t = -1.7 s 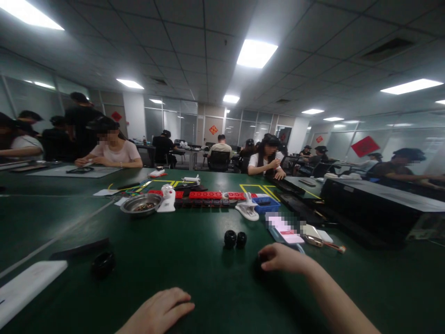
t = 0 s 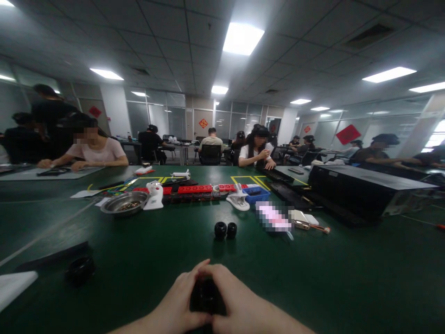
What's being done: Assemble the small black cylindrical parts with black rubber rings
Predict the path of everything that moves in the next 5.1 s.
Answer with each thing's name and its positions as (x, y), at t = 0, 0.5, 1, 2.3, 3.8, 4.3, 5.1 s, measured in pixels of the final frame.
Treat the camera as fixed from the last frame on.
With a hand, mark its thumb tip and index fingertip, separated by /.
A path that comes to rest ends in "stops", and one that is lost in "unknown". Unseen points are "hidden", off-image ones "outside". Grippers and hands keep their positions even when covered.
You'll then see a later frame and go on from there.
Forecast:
left hand: (206, 316)/(209, 263) (204, 315)/(208, 262) (205, 316)/(207, 259) (208, 315)/(210, 284) stops
right hand: (211, 320)/(195, 278) (208, 320)/(197, 275) (207, 318)/(200, 269) (207, 314)/(204, 262) (208, 308)/(206, 260) (204, 312)/(205, 265) (212, 314)/(199, 270)

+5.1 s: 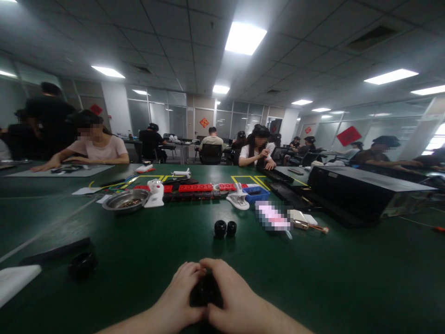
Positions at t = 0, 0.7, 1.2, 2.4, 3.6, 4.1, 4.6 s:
left hand: (205, 308)/(211, 280) (206, 311)/(209, 283) (208, 312)/(210, 285) (205, 308)/(211, 283) (204, 308)/(209, 264) (204, 306)/(209, 263) (202, 306)/(208, 261)
right hand: (211, 309)/(199, 266) (204, 301)/(208, 270) (201, 308)/(207, 272) (209, 304)/(201, 275) (203, 307)/(204, 261) (204, 302)/(206, 258) (202, 307)/(201, 265)

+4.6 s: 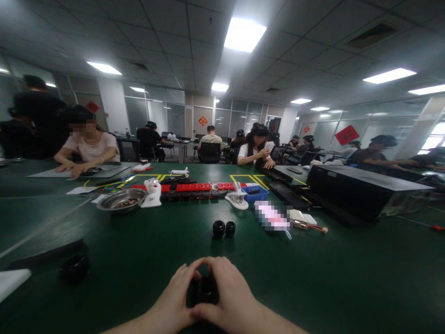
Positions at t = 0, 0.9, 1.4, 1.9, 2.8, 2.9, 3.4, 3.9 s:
black cylindrical part: (203, 290) (202, 294) (203, 290) (155, 282) (105, 272) (97, 271) stops
small black round insert: hidden hidden (210, 285) (220, 268) (216, 269) (216, 270) (202, 296) (172, 284)
left hand: (200, 310)/(206, 263) (203, 311)/(208, 270) (202, 313)/(208, 284) (157, 293)/(157, 273) (126, 267)/(142, 245) (161, 275)/(170, 251) (199, 306)/(210, 286) (163, 305)/(179, 285)
right hand: (199, 313)/(199, 268) (204, 314)/(196, 273) (207, 300)/(204, 265) (215, 274)/(217, 246) (214, 276)/(214, 247) (214, 280)/(212, 249) (206, 318)/(198, 271) (210, 300)/(205, 258)

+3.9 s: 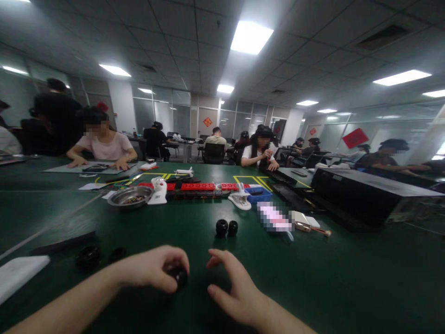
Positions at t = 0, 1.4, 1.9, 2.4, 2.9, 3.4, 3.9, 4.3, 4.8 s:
black cylindrical part: (222, 228) (222, 228) (222, 228) (222, 228) (222, 228) (205, 236) (206, 302) (206, 297) (207, 291)
left hand: (170, 293)/(184, 277) (117, 256)/(123, 246) unknown
right hand: (212, 292)/(208, 253) (217, 270)/(211, 254) (217, 269)/(210, 262) (217, 269)/(210, 265) (221, 264)/(213, 258) (229, 252)/(223, 245) (194, 327)/(203, 291) (197, 306)/(204, 287) (201, 318)/(204, 270)

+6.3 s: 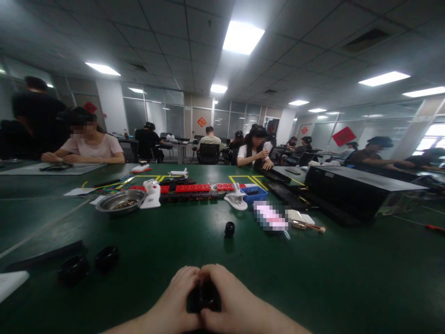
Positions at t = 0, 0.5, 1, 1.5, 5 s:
black cylindrical part: (204, 297) (205, 296) (204, 299) (204, 298) (39, 329)
left hand: (207, 319)/(209, 288) (206, 318)/(207, 286) (205, 320)/(209, 286) (204, 318)/(209, 287) (173, 269)/(173, 262)
right hand: (207, 319)/(197, 281) (210, 319)/(196, 274) (212, 321)/(193, 279) (211, 315)/(196, 280) (212, 286)/(215, 249)

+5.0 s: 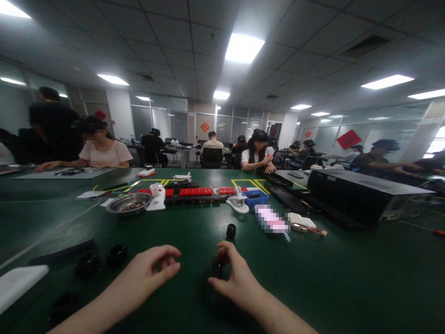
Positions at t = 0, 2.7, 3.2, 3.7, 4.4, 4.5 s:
black cylindrical part: (66, 309) hidden hidden (70, 298) stops
black cylindrical part: (231, 232) (231, 235) (231, 232) (218, 259) (209, 272) (208, 273)
right hand: (213, 282)/(216, 248) (229, 243)/(230, 228) (231, 234)/(230, 231) (213, 269)/(213, 249) (204, 287)/(206, 259) (210, 284)/(204, 260)

